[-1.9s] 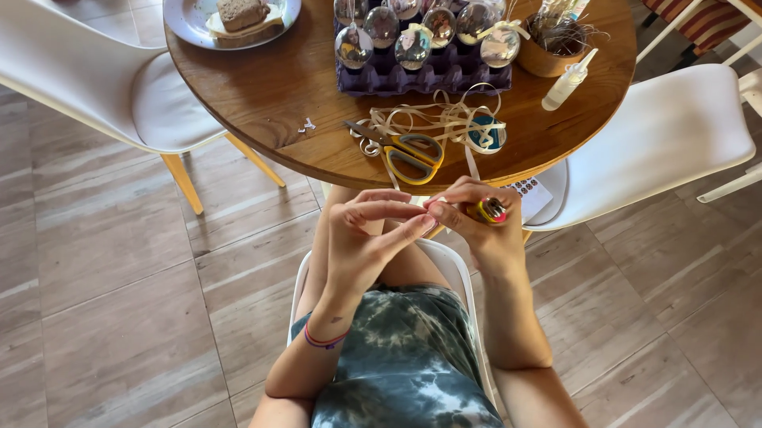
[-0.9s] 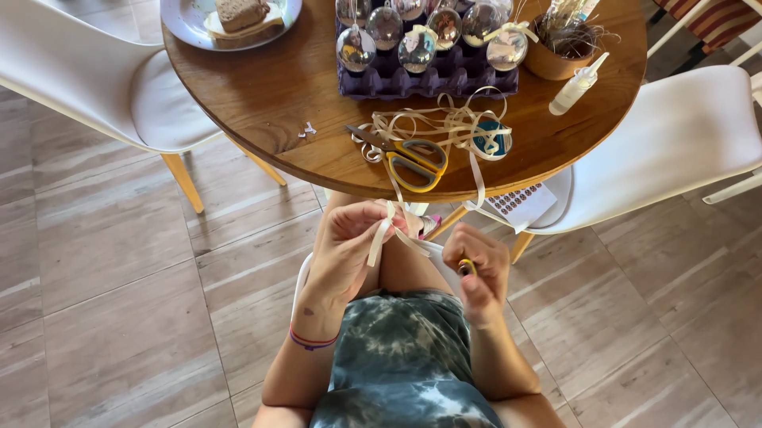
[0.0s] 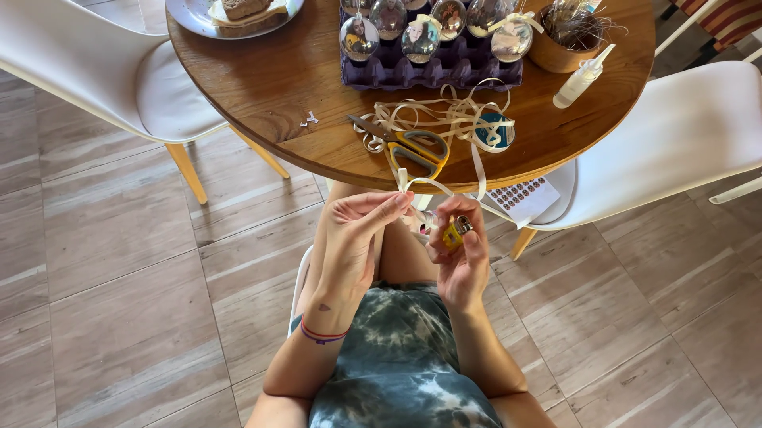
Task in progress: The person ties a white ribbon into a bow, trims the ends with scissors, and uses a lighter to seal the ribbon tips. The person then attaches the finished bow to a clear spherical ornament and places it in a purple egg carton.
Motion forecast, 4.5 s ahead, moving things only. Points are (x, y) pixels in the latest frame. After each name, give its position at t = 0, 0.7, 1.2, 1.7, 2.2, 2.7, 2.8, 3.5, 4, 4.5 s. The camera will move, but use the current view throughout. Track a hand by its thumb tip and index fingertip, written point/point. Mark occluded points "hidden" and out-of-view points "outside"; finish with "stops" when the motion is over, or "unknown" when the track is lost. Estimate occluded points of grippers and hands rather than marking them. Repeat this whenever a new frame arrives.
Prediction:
small white ribbon bow: (407, 185) (412, 192) (409, 188) (420, 194) (423, 192) (426, 193) (424, 192) (405, 183) (396, 168) (401, 175)
yellow lighter: (456, 232) (456, 262) (448, 258) (444, 255) (443, 250) (449, 248) (443, 250) (556, 138) (544, 122) (536, 120)
left hand: (411, 199)/(410, 190) (422, 206)/(413, 197) (419, 201)/(411, 194) (425, 208)/(420, 201) (430, 206)/(424, 198) (431, 206)/(426, 200) (432, 207)/(426, 199) (412, 195)/(411, 188) (396, 176)/(395, 173) (392, 179)/(395, 170)
right hand: (471, 230)/(451, 211) (452, 272)/(442, 266) (461, 267)/(473, 235) (437, 271)/(475, 246) (434, 265)/(470, 242) (439, 264)/(471, 239) (434, 265)/(468, 242) (542, 128)/(566, 128) (531, 115)/(548, 113) (397, 179)/(398, 174)

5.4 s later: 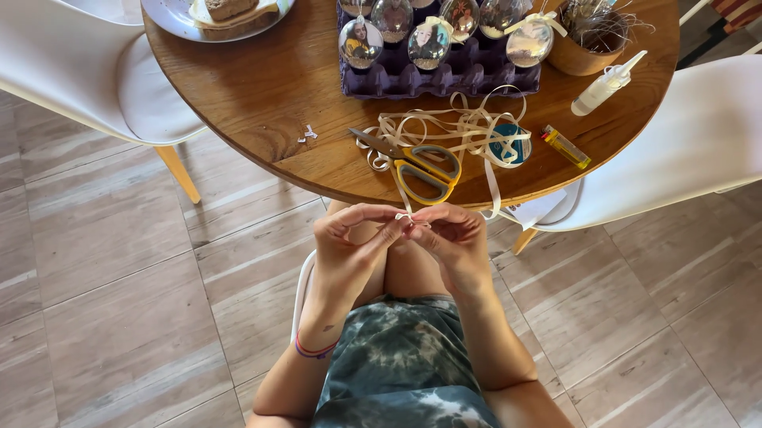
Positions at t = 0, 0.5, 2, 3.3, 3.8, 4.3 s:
small white ribbon bow: (407, 219) (409, 215) (398, 227) (391, 228) (394, 236) (399, 232)
left hand: (415, 223)/(411, 213) (417, 230)/(407, 218) (396, 227)/(394, 227) (387, 225)/(387, 226) (387, 221)/(388, 224) (398, 231)/(390, 230)
right hand: (409, 227)/(412, 217) (415, 217)/(417, 214) (404, 227)/(408, 221) (396, 237)/(401, 224) (407, 231)/(406, 234) (396, 236)/(401, 227)

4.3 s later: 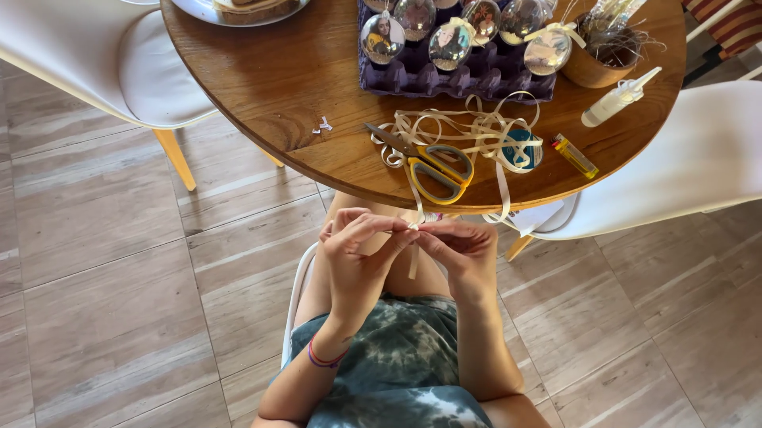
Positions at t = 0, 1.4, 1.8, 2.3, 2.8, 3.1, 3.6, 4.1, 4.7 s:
small white ribbon bow: (413, 229) (406, 229) (399, 222) (395, 223) (391, 222) (396, 225) (393, 197) (384, 41) (377, 5)
left hand: (414, 228)/(407, 227) (403, 227)/(405, 231) (398, 221)/(400, 224) (395, 221)/(396, 223) (398, 226)/(394, 228) (395, 225)/(391, 225) (398, 196)/(392, 195) (380, 41)/(375, 39) (369, 7)/(370, 7)
right hand: (409, 234)/(414, 225) (410, 231)/(415, 231) (413, 227)/(408, 221) (397, 230)/(403, 214) (395, 230)/(401, 220) (415, 224)/(413, 211) (397, 202)/(403, 194) (394, 42)/(395, 28) (387, 1)/outside

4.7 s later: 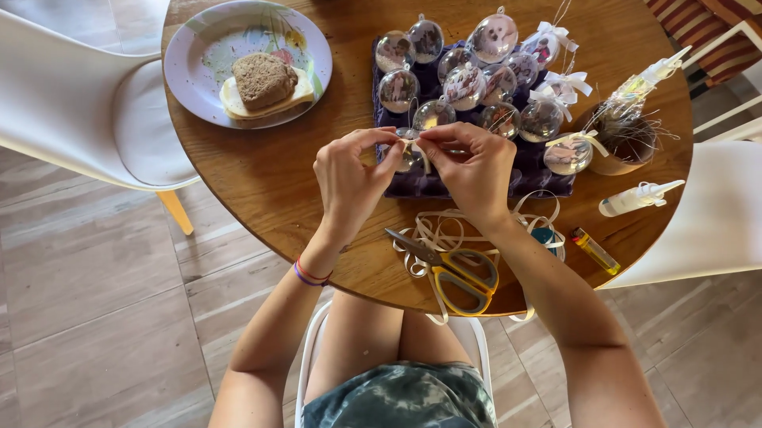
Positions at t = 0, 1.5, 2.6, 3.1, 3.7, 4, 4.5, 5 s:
left hand: (401, 144)/(401, 143) (403, 135)/(398, 136) (404, 134)/(399, 139) (391, 125)/(394, 133) (385, 126)/(384, 124) (380, 127)/(380, 121) (368, 124)/(375, 109) (382, 131)/(384, 112)
right hand: (419, 139)/(423, 131) (421, 134)/(422, 127) (418, 132)/(422, 126) (428, 127)/(427, 115) (432, 132)/(429, 120) (474, 117)/(473, 103) (682, 216)/(657, 209) (566, 300)/(558, 299)

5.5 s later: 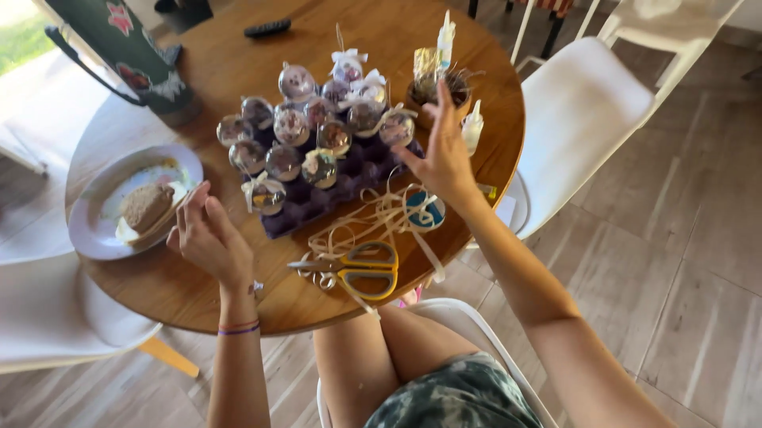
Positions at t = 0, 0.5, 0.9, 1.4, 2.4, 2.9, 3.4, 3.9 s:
clear ball ornament with cream bow: (396, 128) (400, 130) (403, 196) (392, 220) (399, 229) (399, 229) (396, 226) (400, 221)
left hand: (209, 202)/(210, 185) (210, 202)/(208, 184) (378, 236)/(381, 145) (387, 236)/(400, 180) (393, 242)/(413, 190) (394, 242)/(414, 191) (391, 239)/(410, 188) (387, 229)/(400, 166)
right hand: (400, 148)/(443, 85) (385, 147)/(428, 72) (386, 218)/(481, 140) (395, 255)/(437, 208) (406, 222)/(409, 214) (404, 221)/(405, 207) (403, 217)/(396, 207) (386, 237)/(437, 169)

